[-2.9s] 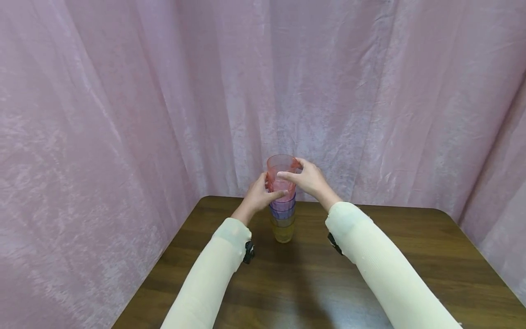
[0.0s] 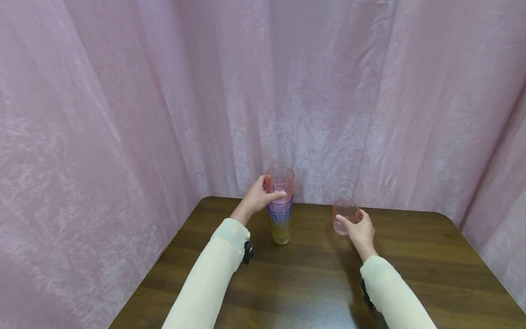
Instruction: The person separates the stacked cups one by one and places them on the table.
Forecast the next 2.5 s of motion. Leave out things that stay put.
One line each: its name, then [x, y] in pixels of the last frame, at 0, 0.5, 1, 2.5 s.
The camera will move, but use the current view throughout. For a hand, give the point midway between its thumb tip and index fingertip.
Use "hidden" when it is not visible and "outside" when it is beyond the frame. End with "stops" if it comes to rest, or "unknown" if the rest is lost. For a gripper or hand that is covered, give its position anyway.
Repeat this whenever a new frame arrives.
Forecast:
right hand: [345, 212] [344, 221] [346, 220] [336, 183]

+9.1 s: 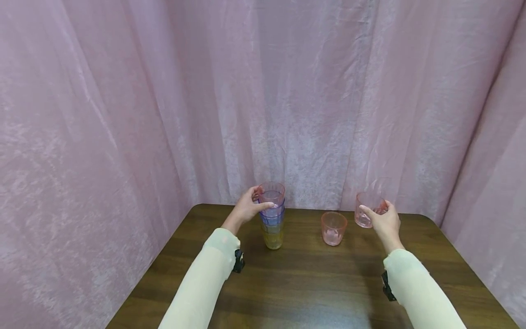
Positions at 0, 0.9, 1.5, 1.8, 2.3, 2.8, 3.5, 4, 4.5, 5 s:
translucent pink plastic cup: [368, 210] [368, 229] [366, 232] stops
right hand: [370, 203] [370, 221] [367, 226] [368, 227] [366, 229] [371, 227] [370, 208] [344, 194] [313, 189] [290, 189]

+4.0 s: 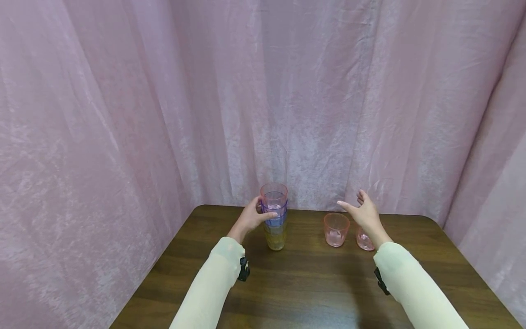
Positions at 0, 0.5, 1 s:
right hand: [347, 194] [316, 189] [293, 189]

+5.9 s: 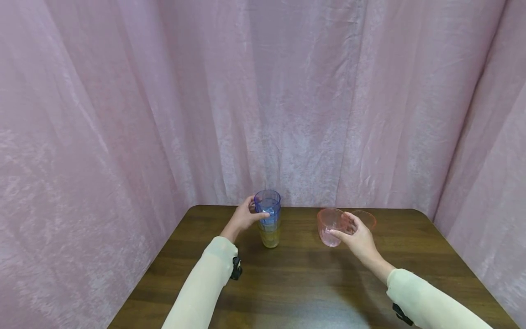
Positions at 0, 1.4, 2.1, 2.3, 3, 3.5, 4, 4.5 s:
translucent pink plastic cup: [331, 228] [334, 248] [333, 249] [332, 243] stops
right hand: [335, 220] [335, 241] [337, 238] [338, 233] [323, 206] [294, 203] [282, 200] [273, 200]

